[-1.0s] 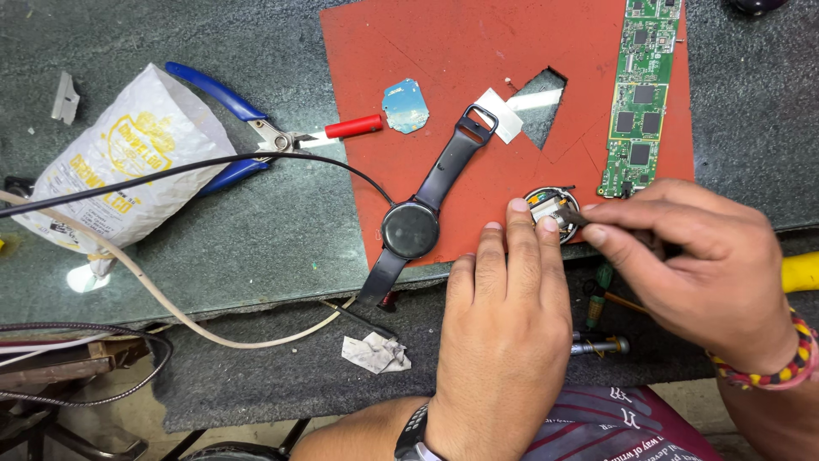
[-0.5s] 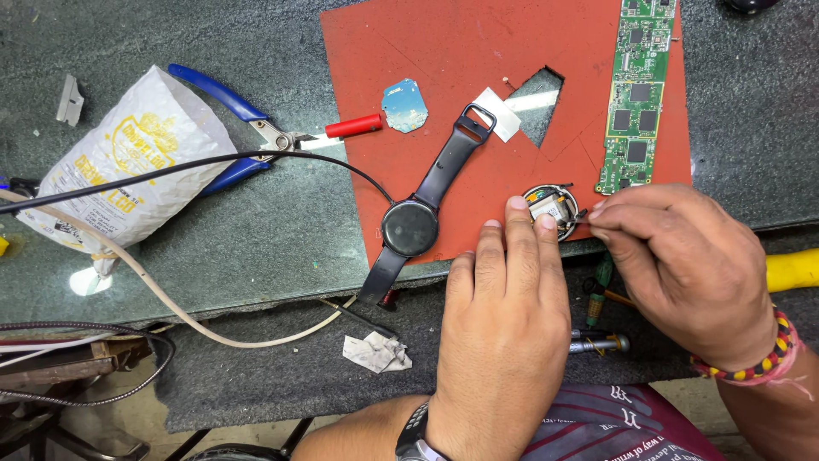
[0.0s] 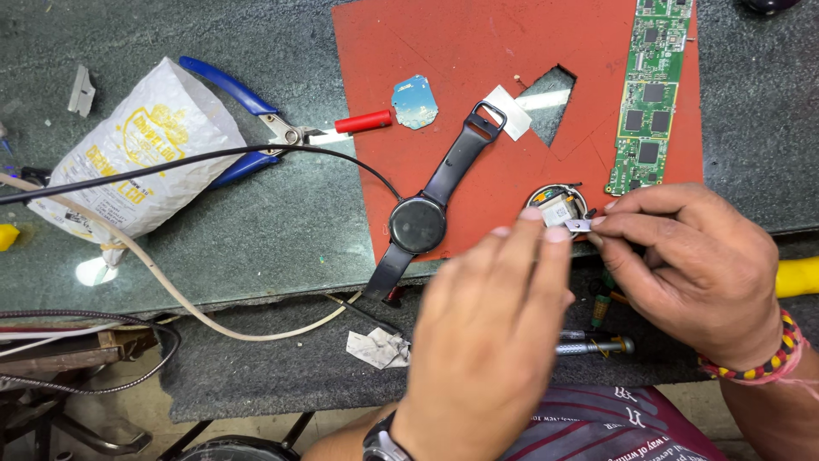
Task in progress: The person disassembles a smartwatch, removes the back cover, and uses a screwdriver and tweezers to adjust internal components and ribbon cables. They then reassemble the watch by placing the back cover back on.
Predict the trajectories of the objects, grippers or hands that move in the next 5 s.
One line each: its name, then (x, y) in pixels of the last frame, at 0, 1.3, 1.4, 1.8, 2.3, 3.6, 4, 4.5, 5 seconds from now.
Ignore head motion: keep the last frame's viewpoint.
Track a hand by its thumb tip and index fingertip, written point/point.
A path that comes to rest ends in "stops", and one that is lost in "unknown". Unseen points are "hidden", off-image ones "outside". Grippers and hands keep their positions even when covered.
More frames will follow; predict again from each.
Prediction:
black smartwatch with strap: (417, 224) (417, 224) (420, 226) (423, 227) (422, 226) (522, 333) (508, 321) (454, 273) (448, 250)
black charging cable: (218, 154) (218, 154) (196, 168) (199, 170) (199, 167) (275, 288) (270, 252) (219, 203) (219, 188)
small metal blade: (580, 225) (577, 228) (578, 228) (577, 229) (577, 229) hidden hidden hidden (608, 283)
left hand: (555, 289)/(545, 221) (453, 250)/(387, 203) (455, 249)/(392, 198) (451, 249)/(399, 197) (450, 248)/(399, 194) (554, 378)/(503, 301) (541, 361)/(484, 290) (484, 290)/(430, 230) (479, 280)/(425, 214)
right hand: (602, 233)/(607, 218) (594, 236)/(603, 223) (594, 235)/(601, 223) (592, 237)/(602, 225) (592, 236)/(603, 224) (560, 317)/(513, 284) (548, 293)/(524, 276) (543, 303)/(501, 282) (514, 319)/(493, 317)

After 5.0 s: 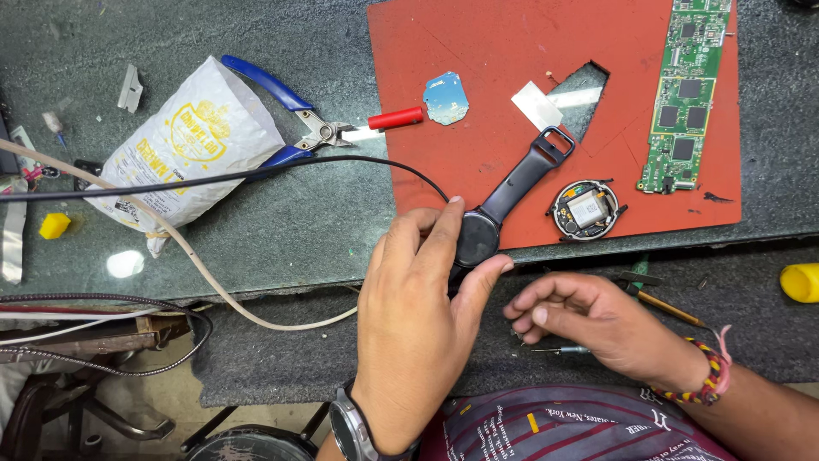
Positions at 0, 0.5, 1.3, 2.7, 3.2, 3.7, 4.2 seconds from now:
black smartwatch with strap: (475, 238) (451, 218) stops
black charging cable: (260, 172) (247, 158) stops
left hand: (506, 266)/(453, 201) (482, 237)/(426, 188) (483, 236)/(427, 186) (485, 240)/(430, 187) (481, 244)/(427, 192) (479, 249)/(424, 197) (467, 277)/(395, 225)
right hand: (537, 313)/(515, 312) (516, 335)/(500, 329) (513, 349)/(496, 335) (512, 353)/(494, 337) (516, 354)/(498, 337) (527, 352)/(508, 336) (603, 417)/(576, 385)

